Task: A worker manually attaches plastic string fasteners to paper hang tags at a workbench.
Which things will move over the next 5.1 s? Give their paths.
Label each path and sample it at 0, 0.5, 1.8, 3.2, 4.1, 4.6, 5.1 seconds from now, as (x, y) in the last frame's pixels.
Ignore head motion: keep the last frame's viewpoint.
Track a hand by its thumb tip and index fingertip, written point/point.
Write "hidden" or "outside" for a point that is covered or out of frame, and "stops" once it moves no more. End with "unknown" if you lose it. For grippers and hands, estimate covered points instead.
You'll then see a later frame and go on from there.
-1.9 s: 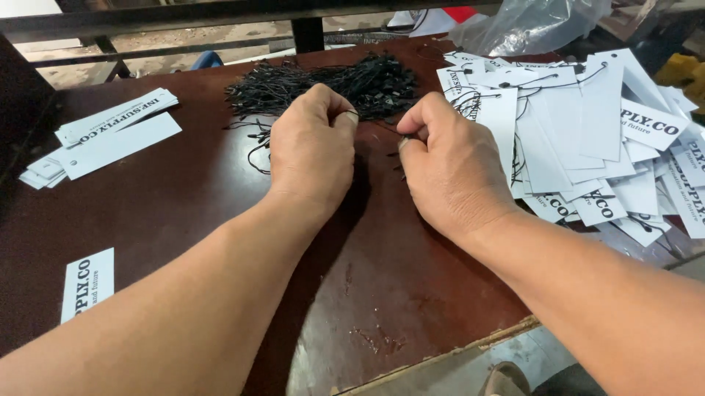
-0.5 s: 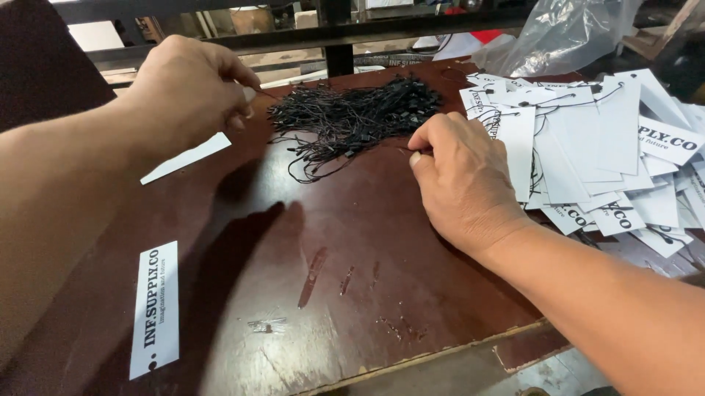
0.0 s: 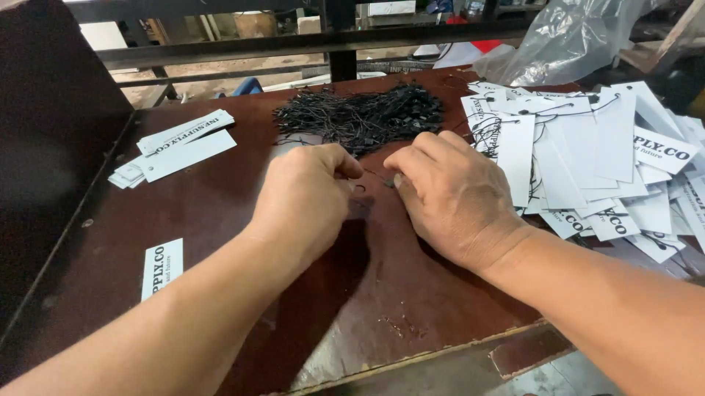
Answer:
white paper hang tag: (186, 155) (186, 155) (176, 121) (380, 217) (384, 214) (399, 216) (412, 186)
black string fastener: (374, 176) (379, 196) (355, 192) (398, 171) (403, 168) (390, 169) (377, 132)
left hand: (339, 184)/(357, 177) (377, 181)/(380, 165) (157, 143)/(149, 143) (389, 165)/(393, 175) (394, 162)/(393, 178) (375, 158)/(374, 176) (292, 125)/(308, 125)
right hand: (396, 175)/(391, 170) (385, 200)/(384, 203) (391, 192)/(394, 211) (405, 176)/(404, 186) (399, 171)/(403, 189) (408, 191)/(393, 192) (430, 167)/(423, 162)

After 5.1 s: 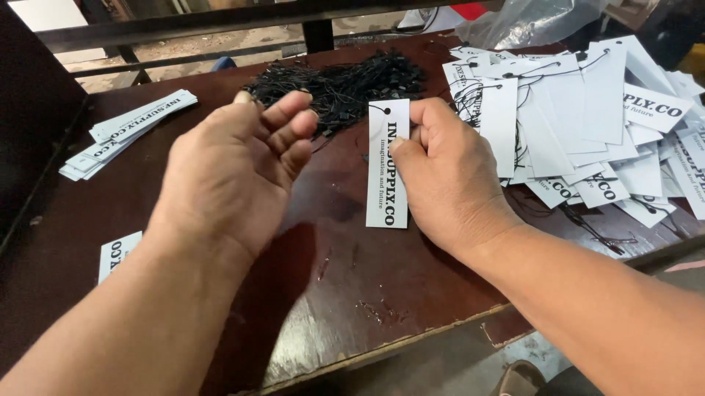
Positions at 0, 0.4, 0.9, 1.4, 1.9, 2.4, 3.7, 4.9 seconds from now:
white paper hang tag: (388, 164) (400, 156) (402, 154) (396, 164) (389, 182) (380, 200) (515, 49) (497, 84)
black string fastener: (344, 106) (307, 123) (356, 158) (357, 164) (349, 170) (355, 174) (485, 47) (461, 90)
left hand: (245, 101)/(265, 101) (191, 118)/(188, 118) (305, 172)/(300, 192) (319, 190)/(309, 196) (319, 200)/(310, 204) (324, 203)/(315, 205) (298, 165)/(297, 173) (277, 139)/(281, 134)
right hand: (406, 143)/(399, 137) (416, 133)/(415, 105) (427, 135)/(412, 124) (407, 141)/(400, 131) (396, 157)/(386, 142) (410, 189)/(390, 157) (524, 41)/(524, 11) (341, 138)/(338, 136)

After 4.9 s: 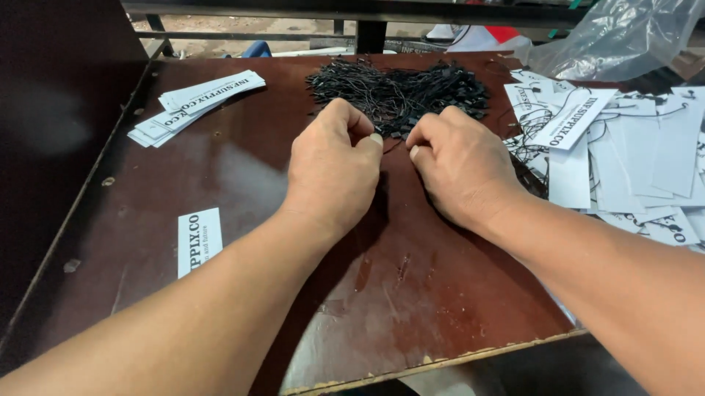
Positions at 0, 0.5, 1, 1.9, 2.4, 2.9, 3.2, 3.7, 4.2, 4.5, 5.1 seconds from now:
white paper hang tag: (213, 92) (213, 92) (213, 92) (213, 92) (213, 92) (213, 92) (213, 92) (213, 92) (213, 92) (213, 92) (229, 99)
black string fastener: (394, 146) (399, 155) (398, 163) (426, 138) (477, 148) (490, 155) (479, 156) (441, 184) (433, 193) (455, 209) (454, 198)
left hand: (368, 140)/(369, 134) (366, 140)/(371, 135) (366, 144)/(370, 140) (409, 162)/(421, 121) (400, 109)/(399, 118) (341, 92)/(348, 101) (367, 125)/(370, 121) (446, 172)/(440, 151) (440, 177)/(448, 160) (364, 117)/(361, 108) (215, 121)/(218, 98)
right hand: (418, 147)/(412, 143) (433, 140)/(424, 133) (427, 149)/(430, 154) (454, 141)/(445, 131) (504, 150)/(489, 142) (538, 148)/(530, 135) (511, 158)/(497, 147) (454, 194)/(445, 185) (442, 191)/(447, 197) (453, 182)/(461, 199) (460, 173)/(467, 190)

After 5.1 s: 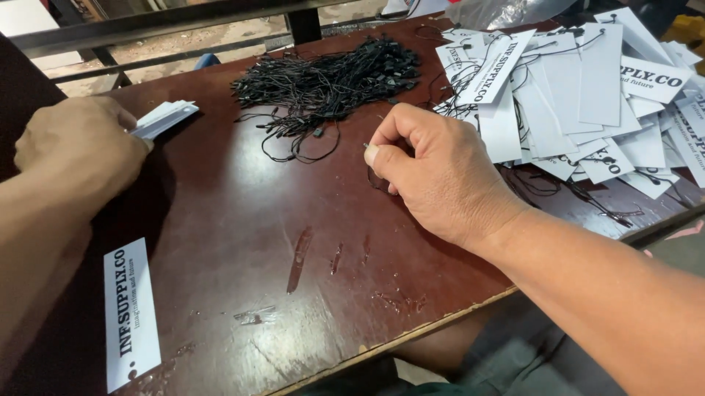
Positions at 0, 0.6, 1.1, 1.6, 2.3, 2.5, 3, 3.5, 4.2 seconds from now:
white paper hang tag: (152, 123) (236, 107) (350, 177) (363, 184) (357, 199) (354, 202) (371, 197) (393, 154) (400, 153)
black string fastener: (372, 179) (371, 177) (379, 132) (378, 136) (374, 142) (368, 144) (372, 129) (361, 105) (373, 132)
left hand: (136, 149)/(137, 125) (224, 133)/(226, 121) (335, 199)/(363, 148) (366, 160)/(384, 140) (357, 176)/(380, 147) (357, 141)/(370, 150) (357, 134)/(360, 148) (303, 109)/(312, 114) (341, 162)/(331, 185)
right hand: (374, 152)/(382, 169) (374, 152)/(381, 169) (386, 136)/(386, 153) (381, 140)/(383, 154) (374, 143)/(378, 160) (368, 143)/(376, 160) (372, 152)/(367, 164) (411, 128)/(409, 133) (416, 126)/(419, 104)

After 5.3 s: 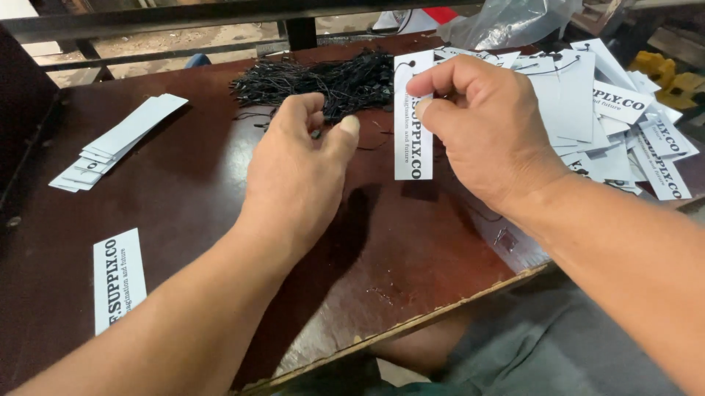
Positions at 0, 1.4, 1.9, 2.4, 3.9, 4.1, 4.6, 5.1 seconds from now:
white paper hang tag: (414, 116) (392, 170) (413, 143) (491, 70) (560, 75) stops
black string fastener: (382, 93) (376, 132) (393, 119) (457, 67) hidden hidden hidden hidden
left hand: (352, 122)/(323, 102) (376, 144)/(373, 129) (365, 149)/(377, 133) (368, 159)/(382, 157) (385, 126)/(365, 118) (394, 124)/(371, 116) (391, 122)/(374, 109) (386, 122)/(372, 103)
right hand: (429, 108)/(411, 97) (400, 158)/(404, 146) (423, 135)/(417, 114) (516, 60)/(502, 43) (411, 112)/(400, 99) (398, 116)/(390, 101) (402, 119)/(395, 112) (408, 121)/(403, 127)

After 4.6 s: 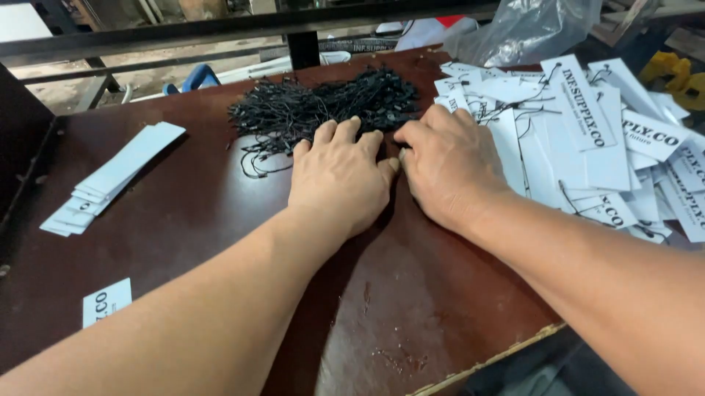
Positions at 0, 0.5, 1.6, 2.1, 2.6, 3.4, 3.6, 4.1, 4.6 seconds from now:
left hand: (397, 157)/(379, 140) (392, 157)/(377, 133) (378, 163)/(381, 149) (378, 163)/(371, 165) (377, 163)/(369, 161) (377, 162)/(363, 156) (378, 163)/(365, 157) stops
right hand: (408, 150)/(401, 141) (415, 152)/(410, 158) (416, 159)/(410, 152) (404, 165)/(415, 166) (398, 166)/(416, 174) (414, 166)/(421, 174) (411, 168)/(419, 174) (426, 145)/(429, 146) (426, 148)/(420, 148)

